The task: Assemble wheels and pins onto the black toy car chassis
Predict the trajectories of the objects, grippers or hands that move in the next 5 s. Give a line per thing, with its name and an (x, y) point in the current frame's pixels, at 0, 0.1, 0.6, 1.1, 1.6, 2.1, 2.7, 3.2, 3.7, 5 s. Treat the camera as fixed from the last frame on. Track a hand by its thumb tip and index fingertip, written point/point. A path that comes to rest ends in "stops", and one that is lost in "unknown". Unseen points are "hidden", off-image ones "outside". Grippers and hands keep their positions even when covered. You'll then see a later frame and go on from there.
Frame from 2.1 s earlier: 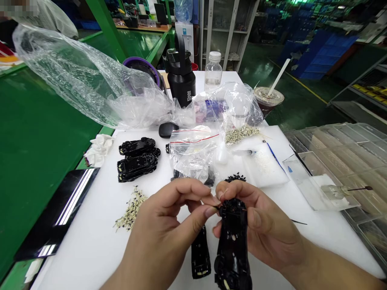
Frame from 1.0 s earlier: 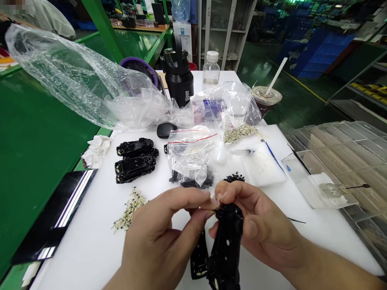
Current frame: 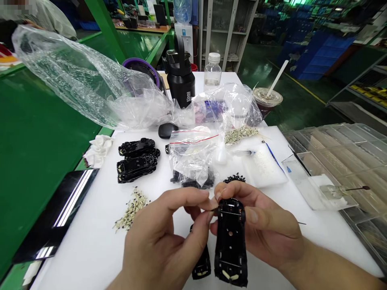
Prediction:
black toy car body: (230, 242) (229, 239) (230, 226) (229, 227) (228, 202) (229, 203) (229, 203) (230, 204) (230, 205) (245, 232)
tiny black pin part: (214, 209) (208, 206) (207, 202) (208, 201) (213, 204) (214, 206) hidden hidden hidden hidden
left hand: (199, 210)/(207, 198) (195, 206)/(208, 198) (202, 201)/(212, 200) (207, 202)/(212, 197) (211, 203)/(219, 205) (210, 206)/(213, 209) (213, 207)/(221, 216) (213, 208)/(222, 214) (213, 209)/(222, 216) (207, 205)/(223, 209)
right hand: (244, 213)/(229, 199) (244, 214)/(232, 197) (244, 202)/(233, 188) (246, 205)/(233, 190) (228, 215)/(235, 197) (223, 214)/(229, 203) (226, 217)/(233, 206) (225, 219)/(233, 207) (225, 218)/(234, 204) (233, 202)/(214, 199)

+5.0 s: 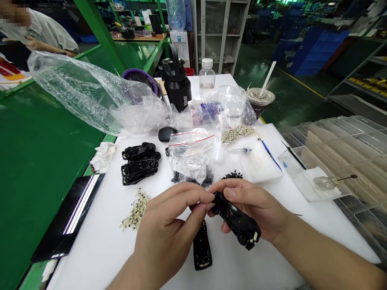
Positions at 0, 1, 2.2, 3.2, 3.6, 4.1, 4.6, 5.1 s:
black toy car body: (236, 220) (233, 221) (236, 216) (232, 209) (230, 211) (230, 213) (232, 213) (229, 210)
left hand: (204, 199)/(216, 201) (198, 201)/(208, 201) (197, 198)/(209, 196) (196, 200)/(202, 198) (199, 198)/(204, 202) (200, 200)/(204, 202) (204, 198)/(208, 199) (200, 198)/(208, 199)
right hand: (225, 194)/(209, 193) (223, 193)/(207, 192) (228, 189)/(211, 189) (222, 197)/(215, 186) (222, 199)/(214, 189) (222, 200)/(214, 189) (222, 200)/(215, 190) (221, 197)/(215, 187)

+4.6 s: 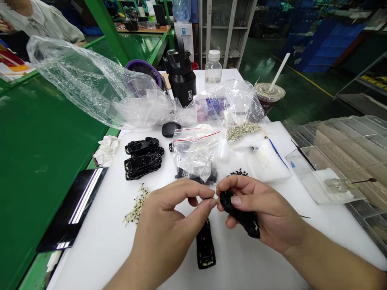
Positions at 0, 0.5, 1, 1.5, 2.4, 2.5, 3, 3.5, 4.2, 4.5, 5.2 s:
black toy car body: (240, 213) (237, 210) (232, 198) (230, 198) (228, 203) (226, 204) (230, 209) (226, 213) (226, 223) stops
tiny black pin part: (216, 199) (214, 197) (214, 190) (213, 189) hidden hidden hidden hidden (218, 198) stops
left hand: (210, 197)/(215, 198) (205, 196)/(214, 198) (209, 192)/(218, 191) (208, 191)/(217, 188) (205, 192)/(213, 189) (206, 191)/(213, 190) (214, 200)/(218, 206) (212, 196)/(216, 193) (216, 195)/(221, 191) (216, 196)/(219, 191) (216, 196)/(218, 192)
right hand: (229, 199)/(222, 189) (229, 196)/(222, 185) (236, 204)/(224, 169) (237, 215)/(222, 168) (232, 228)/(219, 169) (231, 225)/(217, 170) (234, 216)/(231, 178) (231, 218)/(229, 172) (232, 233)/(233, 180) (231, 233)/(231, 180) (234, 230)/(226, 179)

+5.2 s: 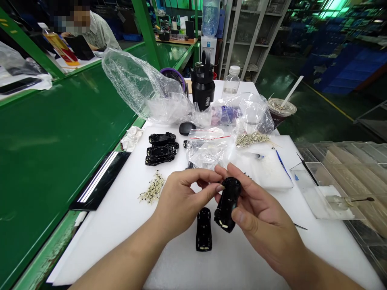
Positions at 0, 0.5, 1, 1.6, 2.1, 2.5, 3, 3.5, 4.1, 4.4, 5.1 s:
black toy car body: (227, 204) (230, 202) (233, 200) (242, 222) (234, 238) (231, 233) (225, 229) (227, 227) (226, 211) stops
tiny black pin part: (222, 185) (222, 185) (222, 184) (196, 174) (200, 228) (196, 222) (194, 223) (190, 215) (198, 206) (199, 207) (203, 208)
left hand: (221, 185)/(224, 182) (220, 184)/(223, 182) (221, 183)/(224, 182) (190, 175)/(186, 169) (196, 229)/(199, 230) (193, 224)/(196, 220) (193, 224)/(189, 222) (184, 218)/(189, 220) (191, 208)/(196, 207) (191, 209)/(194, 205) (197, 210)/(203, 204)
right hand: (234, 209)/(233, 169) (237, 199)/(234, 168) (238, 193)/(232, 168) (240, 228)/(230, 205) (237, 229)/(224, 206) (245, 254)/(224, 221) (229, 244)/(217, 209) (232, 237)/(221, 209) (233, 233)/(214, 227) (223, 237)/(210, 224) (224, 242)/(210, 225)

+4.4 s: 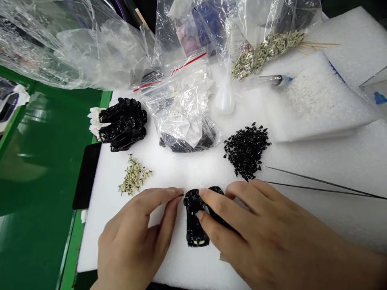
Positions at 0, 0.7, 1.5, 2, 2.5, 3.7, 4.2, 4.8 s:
left hand: (170, 200)/(172, 194) (177, 199)/(182, 191) (176, 206)/(184, 197) (176, 204)/(180, 193) (179, 203)/(182, 197) (181, 199)/(185, 194) (176, 198)/(186, 198) (173, 199)/(184, 198)
right hand: (217, 236)/(200, 215) (220, 243)/(199, 216) (223, 244)/(201, 216) (225, 244)/(202, 215) (227, 244)/(202, 216) (229, 247)/(203, 215) stops

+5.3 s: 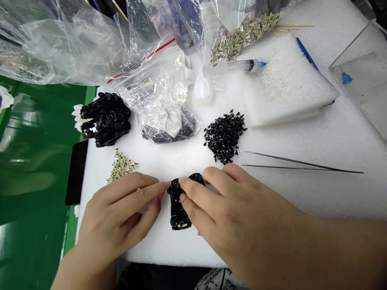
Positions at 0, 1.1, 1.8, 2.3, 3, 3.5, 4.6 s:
black toy car body: (179, 204) (179, 204) (179, 204) (179, 204) (179, 204) (177, 204) (169, 203)
left hand: (155, 192)/(169, 187) (158, 198)/(168, 190) (162, 196)/(168, 189) (161, 198)/(167, 190) (176, 223)/(149, 176) (178, 221)/(159, 179) (187, 239)/(169, 225)
right hand: (204, 228)/(187, 205) (204, 228)/(185, 204) (205, 225)/(181, 199) (205, 225)/(181, 199) (216, 223)/(176, 185) (218, 217)/(175, 180) (216, 213)/(179, 181)

